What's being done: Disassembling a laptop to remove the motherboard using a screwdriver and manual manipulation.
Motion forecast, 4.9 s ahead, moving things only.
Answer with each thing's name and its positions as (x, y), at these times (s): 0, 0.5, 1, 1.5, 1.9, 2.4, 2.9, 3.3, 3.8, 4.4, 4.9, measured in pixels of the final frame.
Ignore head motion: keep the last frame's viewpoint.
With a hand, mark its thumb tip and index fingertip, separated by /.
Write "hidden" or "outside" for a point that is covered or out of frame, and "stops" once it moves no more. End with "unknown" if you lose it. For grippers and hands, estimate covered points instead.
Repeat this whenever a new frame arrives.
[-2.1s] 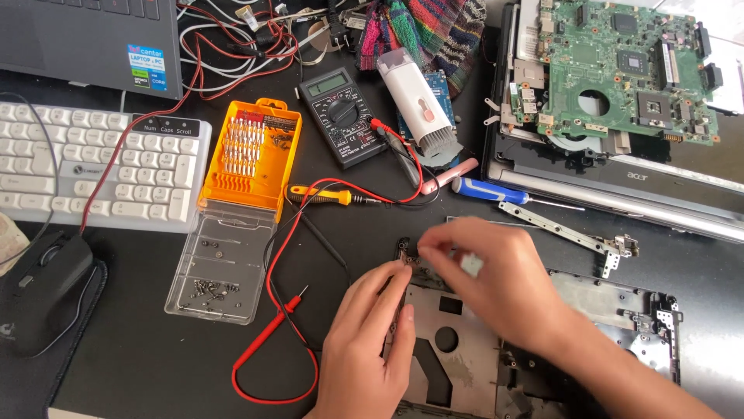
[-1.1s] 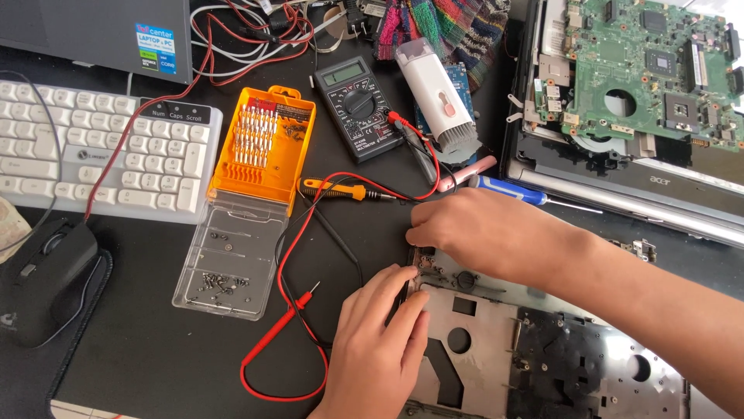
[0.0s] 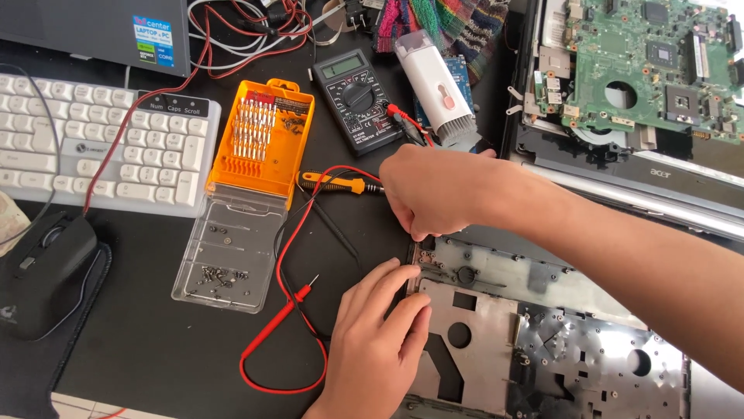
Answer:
orange and black screwdriver: (337, 183) (337, 183) (337, 183) (337, 183) (337, 183) (337, 183) (337, 183) (349, 191) (384, 239) (385, 197) (409, 245)
blue and grey screwdriver: (520, 184) (520, 184) (520, 184) (520, 184) (520, 184) (520, 184) (520, 184) (520, 184) (520, 184) (520, 184) (494, 177)
left hand: (421, 304)/(421, 306) (421, 305)/(423, 308) (422, 305)/(422, 309) (422, 306)/(422, 310) (422, 306)/(422, 309) (422, 305)/(422, 308) (422, 307)/(422, 309) (420, 304)/(422, 303) (408, 254)/(412, 236) (403, 206)/(406, 206) (427, 264)/(419, 270)
right hand: (433, 223)/(427, 239) (420, 230)/(428, 244) (417, 236)/(427, 244) (420, 227)/(431, 253) (416, 229)/(426, 250) (413, 233)/(436, 252) (391, 203)/(386, 207) (386, 196)/(386, 204) (425, 273)/(420, 279) (495, 204)/(486, 199) (494, 189)/(492, 169)

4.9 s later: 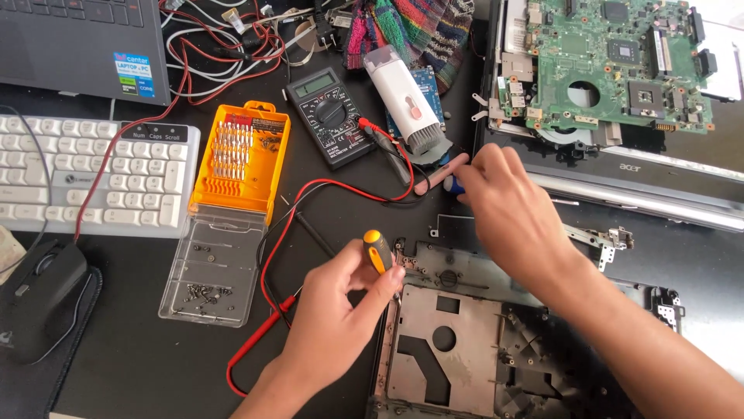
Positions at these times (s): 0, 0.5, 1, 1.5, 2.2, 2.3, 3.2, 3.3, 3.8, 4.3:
orange and black screwdriver: (380, 254) (372, 271) stops
blue and grey screwdriver: (456, 184) (455, 186) (429, 178) (429, 181) (424, 182) (424, 182) (418, 184) (418, 185) (442, 315) (447, 201)
left hand: (397, 272)/(391, 278) (392, 290)/(390, 294) stops
right hand: (467, 194)/(464, 175) (484, 177)/(482, 147) (459, 168)/(451, 151) (455, 169)/(448, 153) (453, 172)/(450, 156) (455, 169)/(452, 154) (452, 172)/(449, 156) (450, 174)/(448, 159) (439, 341)/(467, 300) (457, 179)/(461, 169)

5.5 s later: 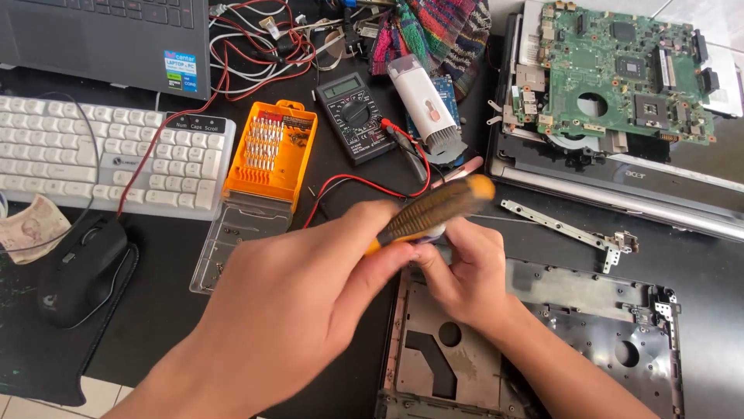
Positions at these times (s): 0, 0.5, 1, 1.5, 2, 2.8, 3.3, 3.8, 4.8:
orange and black screwdriver: (424, 215) (404, 213) (414, 213) (418, 219) (399, 217) (380, 205) (392, 225) (387, 196) (403, 227)
blue and grey screwdriver: (432, 234) (437, 226) (430, 228) (425, 227) (420, 226) (408, 229) (411, 221) (415, 213) (421, 210)
left hand: (398, 259)/(388, 230) (359, 260)/(343, 219) (372, 270)/(364, 242) (397, 262)/(385, 237) (375, 256)/(369, 220) (315, 267)/(299, 271) (342, 283)/(341, 234) (365, 266)/(337, 248) (390, 261)/(356, 241)
right hand: (419, 251)/(427, 252) (408, 248)/(410, 243) (410, 240)/(427, 251) (408, 235)/(404, 230) (403, 244)/(401, 238) (394, 247)/(392, 235) (397, 241)/(395, 234) (401, 232)/(397, 238) (408, 237)/(408, 232)

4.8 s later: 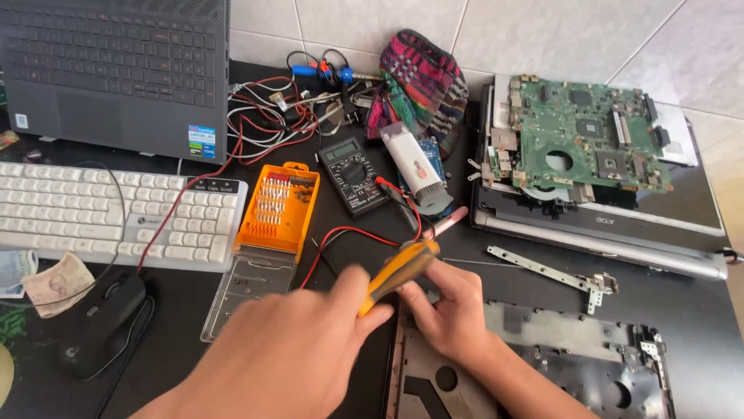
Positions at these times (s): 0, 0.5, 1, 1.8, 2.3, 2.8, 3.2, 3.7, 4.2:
orange and black screwdriver: (393, 276) (374, 252) (389, 275) (385, 276) (377, 278) (386, 263) (404, 267) (412, 263) (318, 223)
left hand: (382, 307)/(352, 289) (381, 301)/(351, 294) (379, 314)/(351, 304) (378, 320)/(341, 322) (382, 322)/(343, 321) (391, 311)/(343, 314) (399, 321)/(338, 327) (400, 317)/(342, 321) (353, 300)/(324, 328)
right hand: (399, 283)/(400, 278) (399, 276)/(406, 279) (400, 279)/(407, 284) (397, 281)/(399, 277) (397, 280)/(395, 280) (402, 278)/(420, 292) (404, 278)/(413, 289) (405, 278)/(409, 283) (394, 262)/(388, 259)

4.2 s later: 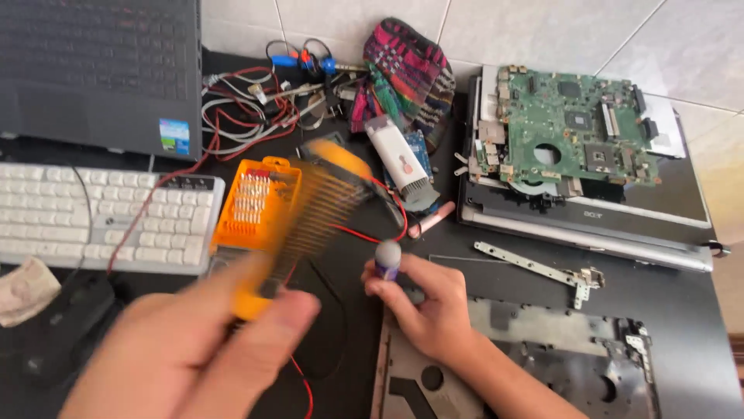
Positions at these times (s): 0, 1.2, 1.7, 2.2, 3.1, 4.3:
orange and black screwdriver: (296, 227) (312, 243) (305, 246) (314, 240) (333, 256) (333, 256)
blue and grey screwdriver: (387, 263) (442, 306) (379, 316) (325, 281) (329, 292) (329, 292)
left hand: (334, 309)/(304, 340) (317, 259)/(303, 292) (303, 266)/(289, 297) (314, 256)/(308, 242) (404, 318)/(393, 283) (404, 316)/(399, 287)
right hand: (379, 265)/(373, 262) (448, 320)/(446, 286) (418, 303)/(384, 296) (335, 258)/(319, 259) (578, 291)/(579, 259) (605, 295)/(620, 255)

